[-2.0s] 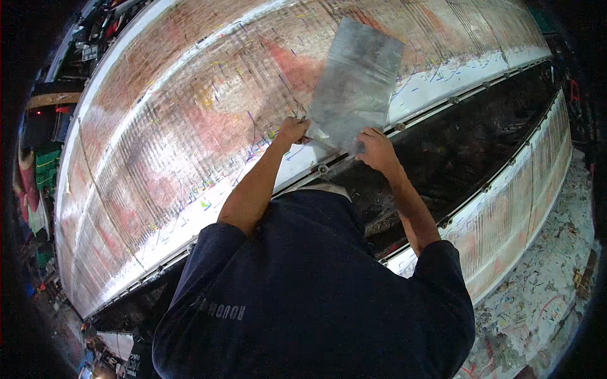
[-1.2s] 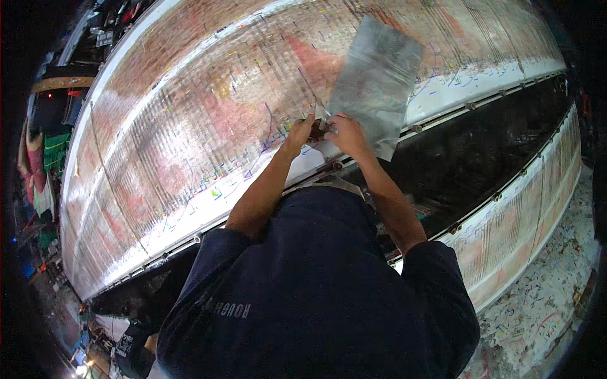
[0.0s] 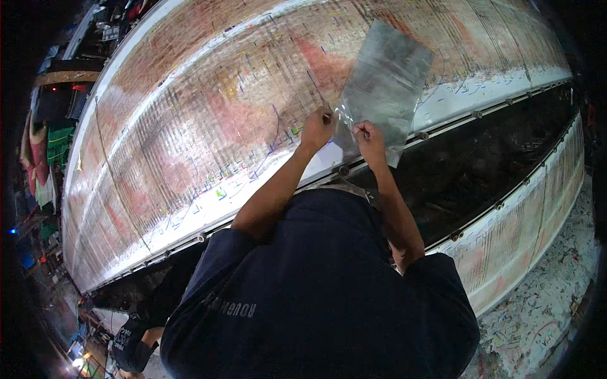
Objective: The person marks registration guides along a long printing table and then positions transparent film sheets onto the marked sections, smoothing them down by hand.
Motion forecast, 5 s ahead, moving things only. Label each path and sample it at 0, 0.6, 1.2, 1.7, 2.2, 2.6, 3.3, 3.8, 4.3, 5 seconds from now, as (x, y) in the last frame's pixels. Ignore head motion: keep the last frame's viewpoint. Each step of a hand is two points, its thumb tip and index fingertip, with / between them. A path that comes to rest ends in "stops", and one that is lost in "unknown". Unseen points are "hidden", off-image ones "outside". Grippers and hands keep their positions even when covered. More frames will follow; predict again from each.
clear film sheet: hidden hidden hidden (358, 114) (472, 42) (311, 97) (206, 140) (220, 134) (219, 137) (218, 140)
left hand: (336, 118)/(329, 116) (346, 120)/(343, 124) (342, 126)/(340, 124) (331, 124)/(327, 123) (352, 100)/(340, 87) (304, 93)/(305, 84) (196, 173)/(197, 173) (209, 178)/(206, 179) stops
right hand: (355, 129)/(356, 130) (345, 130)/(346, 128) (342, 117)/(343, 121) (371, 112)/(371, 111) (509, 20)/(504, 16) (322, 114)/(332, 110) (242, 156)/(248, 152) (264, 156)/(274, 149) (261, 158)/(271, 152) (260, 159)/(270, 153)

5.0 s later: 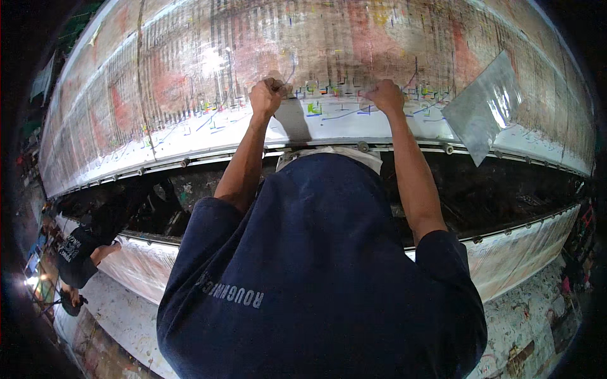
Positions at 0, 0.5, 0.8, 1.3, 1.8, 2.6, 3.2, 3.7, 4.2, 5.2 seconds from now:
stack of translucent plastic sheets: (484, 108) (484, 108) (484, 108) (485, 104) (512, 98) (516, 114) (519, 118) (520, 117) (517, 121) (518, 123)
clear film sheet: (327, 52) (339, 42) (343, 40) hidden hidden hidden hidden hidden hidden hidden
clear film sheet: hidden hidden hidden hidden hidden hidden hidden hidden (525, 127) (478, 67)
left hand: (289, 87)/(280, 87) (313, 85)/(312, 68) (342, 73)/(340, 37) (375, 62)/(369, 44) (472, 90)/(470, 78) (488, 107)/(488, 95) (503, 107)/(489, 104) (506, 111)/(500, 108) (537, 107)/(536, 110) (445, 90)/(442, 82)
right hand: (364, 95)/(374, 94) (368, 93)/(380, 69) (369, 98)/(367, 77) (471, 140)/(483, 146) (525, 130)/(521, 124) (501, 149)/(506, 148) (492, 129)/(491, 124) (514, 136)/(515, 136) (484, 129)/(496, 125) (495, 105)/(479, 97)

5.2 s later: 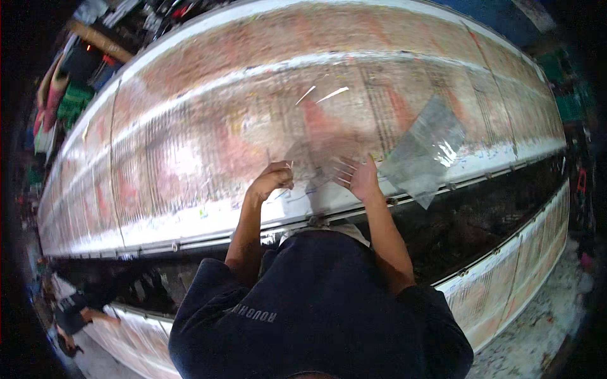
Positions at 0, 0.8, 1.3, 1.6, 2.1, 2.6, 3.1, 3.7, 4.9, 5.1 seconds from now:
stack of translucent plastic sheets: (425, 152) (425, 152) (425, 152) (425, 152) (425, 152) (425, 152) (425, 152) (425, 152) (500, 109) (518, 116)
clear film sheet: (324, 128) (264, 111) (276, 143) (277, 144) (276, 146) (275, 147) (276, 147) (277, 147) hidden hidden
left hand: (289, 168)/(293, 161) (221, 104)/(224, 107) (250, 184)/(248, 183) (249, 185)/(247, 184) (249, 186)/(247, 183) (250, 188)/(248, 187) (250, 189)/(248, 187) (278, 173)/(269, 159) (485, 99)/(479, 82) (502, 109)/(501, 91)
right hand: (361, 154)/(343, 156) (303, 99)/(302, 99) (315, 172)/(322, 171) (314, 178)/(323, 174) (315, 177)/(322, 174) (315, 179)/(322, 176) (315, 179)/(322, 174) (317, 177)/(324, 167) (531, 123)/(528, 122) (537, 145)/(536, 143)

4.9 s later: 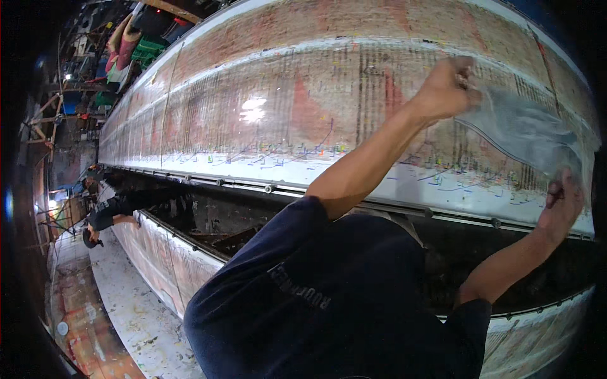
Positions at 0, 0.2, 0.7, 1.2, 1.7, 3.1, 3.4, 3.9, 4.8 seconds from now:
stack of translucent plastic sheets: (522, 131) (556, 154) (493, 168) stops
clear film sheet: hidden hidden hidden hidden hidden (516, 193) (593, 182) (457, 143) (332, 114)
left hand: (477, 101)/(476, 76) (516, 128)/(521, 98) (447, 172)/(443, 175) (449, 176)/(446, 178) (450, 176)/(447, 179) (442, 178)/(436, 179) (445, 180)/(440, 181) (446, 141)/(450, 140) (308, 127)/(307, 128)
right hand: (566, 172)/(564, 168) (569, 215)/(570, 211) (475, 227)/(483, 228) (452, 199)/(455, 188) (451, 188)/(454, 188) (547, 180)/(546, 179) unknown

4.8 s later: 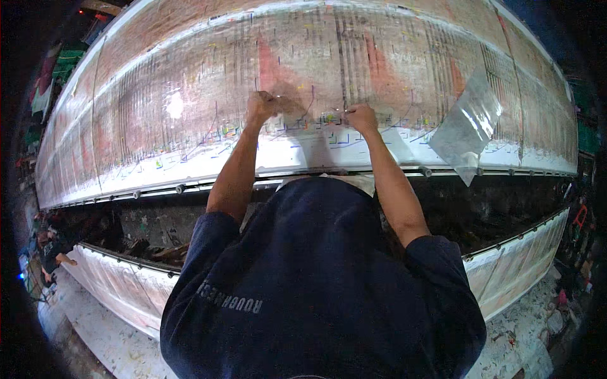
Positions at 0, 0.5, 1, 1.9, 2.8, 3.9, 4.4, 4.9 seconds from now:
stack of translucent plastic sheets: (469, 127) (469, 127) (469, 127) (469, 127) (471, 134) (514, 116) (498, 125) (496, 121)
left hand: (281, 97)/(278, 98) (279, 110)/(271, 110) (282, 111)/(272, 111) (317, 99)/(311, 84) (395, 101)/(378, 84) (502, 128)/(499, 114) (476, 148)/(474, 128) (477, 149)/(479, 131)
right hand: (347, 112)/(351, 114) (353, 124)/(356, 122) (351, 125)/(356, 123) (354, 127)/(352, 107) (467, 176)/(468, 181) (521, 161)/(523, 156) (489, 139)/(486, 137) (472, 128)/(472, 131)

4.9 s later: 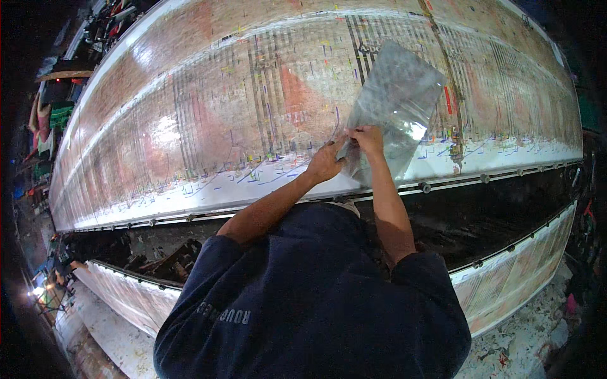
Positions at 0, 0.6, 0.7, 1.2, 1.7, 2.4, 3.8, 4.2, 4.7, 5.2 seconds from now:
left hand: (346, 160)/(347, 135) (347, 159)/(347, 134) (346, 159)/(346, 137) (345, 158)/(346, 134) (345, 156)/(345, 134) (345, 139)/(340, 133) (342, 143)/(345, 148) (344, 142)/(345, 148) (348, 144)/(345, 146) (350, 145)/(345, 150)
right hand: (347, 131)/(353, 135) (351, 132)/(354, 135) (350, 132)/(353, 134) (351, 132)/(353, 133) (350, 131)/(353, 133) (355, 132)/(355, 136) (342, 153)/(347, 154) (351, 135)/(351, 140) stops

